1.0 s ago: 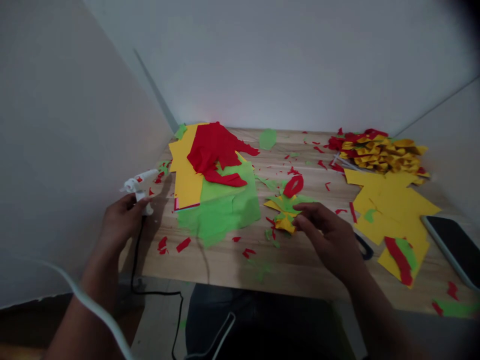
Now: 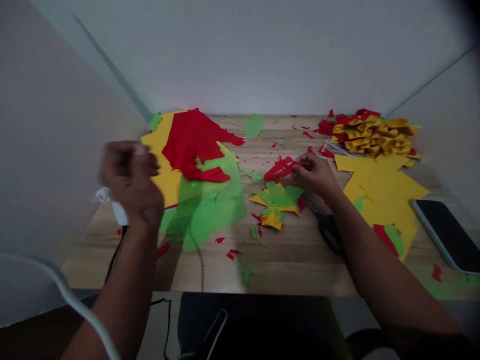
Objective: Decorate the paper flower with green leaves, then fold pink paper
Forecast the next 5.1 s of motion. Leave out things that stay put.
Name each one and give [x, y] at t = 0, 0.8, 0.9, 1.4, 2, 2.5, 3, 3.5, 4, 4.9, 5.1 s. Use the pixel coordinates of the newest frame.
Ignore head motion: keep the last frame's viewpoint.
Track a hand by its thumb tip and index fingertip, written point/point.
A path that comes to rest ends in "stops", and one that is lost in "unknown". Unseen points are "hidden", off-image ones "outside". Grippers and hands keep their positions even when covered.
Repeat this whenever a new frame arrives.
small red paper oval: [280, 170] [287, 175] [287, 178] [288, 167] [285, 163] [285, 173] [281, 178] [279, 180] [281, 182] stops
right hand: [294, 168]/[297, 167] [281, 175]/[282, 179] [281, 173]/[283, 178] [283, 164]/[285, 168] [280, 171]/[280, 177] [277, 182]/[290, 190] [276, 189]/[280, 192] [283, 182]/[283, 176] [285, 202]/[277, 200] [288, 201]/[275, 199] [299, 186]/[290, 181]

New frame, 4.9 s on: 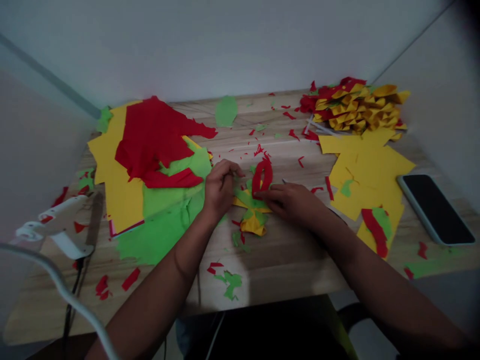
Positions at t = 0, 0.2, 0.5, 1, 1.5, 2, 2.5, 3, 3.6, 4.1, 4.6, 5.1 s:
small red paper oval: [262, 178] [262, 181] [262, 182] [260, 178] [249, 173] [229, 164] [256, 138] [372, 46] hidden hidden hidden hidden
yellow paper flower with green leaves: [254, 209] [254, 209] [261, 217] [266, 212] [278, 226] [265, 197] [284, 171] [382, 56] hidden hidden hidden hidden
red crepe paper sheet: [156, 141] [156, 141] [156, 141] [156, 141] [156, 141] [156, 141] [156, 141] [156, 141] [156, 141] [158, 138] [160, 147] [162, 156]
green crepe paper sheet: [167, 213] [167, 213] [167, 213] [167, 213] [167, 213] [167, 213] [167, 213] [167, 213] [167, 213] [167, 213] [167, 213] [190, 238]
left hand: [232, 174]/[240, 177] [224, 172]/[226, 178] [248, 195]/[240, 186] [248, 194]/[241, 196] [267, 194]/[258, 188] [259, 179]/[247, 175] [243, 162]/[235, 163] [202, 173]/[214, 184] [218, 177]/[221, 193] [174, 174]/[147, 146] [161, 169]/[161, 158] [177, 185]/[182, 187]
right hand: [269, 199]/[256, 197] [279, 182]/[270, 176] [271, 195]/[266, 195] [277, 179]/[275, 159] [270, 204]/[267, 187] [276, 184]/[269, 173] [289, 172]/[292, 175] [388, 55]/[403, 60] [380, 81]/[369, 92] [280, 198]/[277, 199] [302, 206]/[298, 205] [310, 199]/[304, 199]

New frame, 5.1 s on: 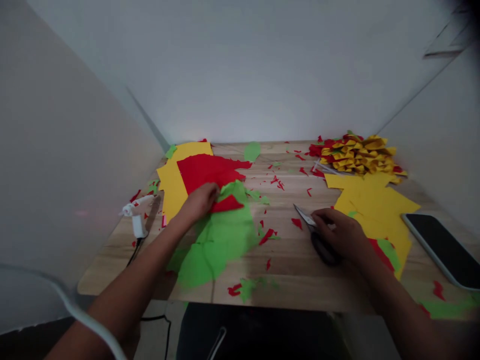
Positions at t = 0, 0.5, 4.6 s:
red crepe paper sheet: [209, 175] [196, 136] [214, 149]
green crepe paper sheet: [219, 235] [204, 99] [180, 191]
cut yellow paper sheet: [173, 190] [173, 190] [196, 171]
left hand: [217, 195]/[219, 197] [169, 106]/[176, 95] [193, 193]/[195, 193]
right hand: [317, 219]/[313, 220] [321, 218]/[319, 218] [228, 196]/[229, 194]

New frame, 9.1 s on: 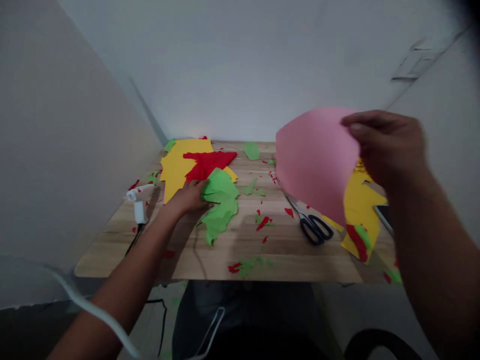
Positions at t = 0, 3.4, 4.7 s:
green crepe paper sheet: [220, 202] [194, 174] [194, 174]
pink paper sheet: [319, 160] [271, 107] [328, 173]
left hand: [211, 203]/[208, 181] [236, 210]/[223, 170] [258, 188]/[249, 176]
right hand: [343, 133]/[338, 128] [306, 181]/[304, 174] [324, 196]/[332, 196]

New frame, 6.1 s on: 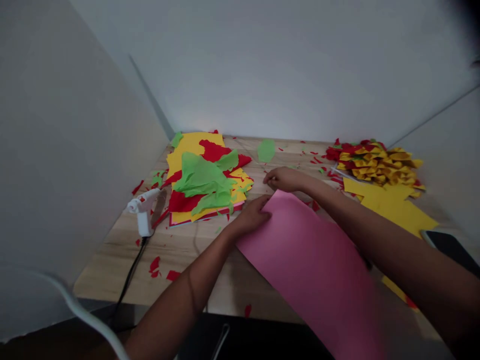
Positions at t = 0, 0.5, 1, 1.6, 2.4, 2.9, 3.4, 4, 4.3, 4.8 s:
pink paper sheet: [313, 268] [310, 253] [317, 221] [282, 233] [280, 233] [291, 217] [306, 182] [302, 188] [288, 175] [286, 178]
left hand: [268, 216]/[280, 203] [268, 211]/[277, 202] [265, 199]/[253, 173] [273, 204]/[268, 204] [265, 190]/[260, 189] [278, 177]/[270, 190] [287, 124]/[267, 157] [279, 126]/[260, 157] [271, 126]/[254, 153] [267, 119]/[253, 148]
right hand: [274, 180]/[267, 182] [297, 165]/[292, 166] [342, 180]/[332, 174] [288, 192]/[278, 187] [298, 197]/[303, 189] [314, 180]/[319, 185] [338, 136]/[344, 144] [338, 130]/[350, 122] [333, 133]/[341, 121] [335, 130]/[341, 143]

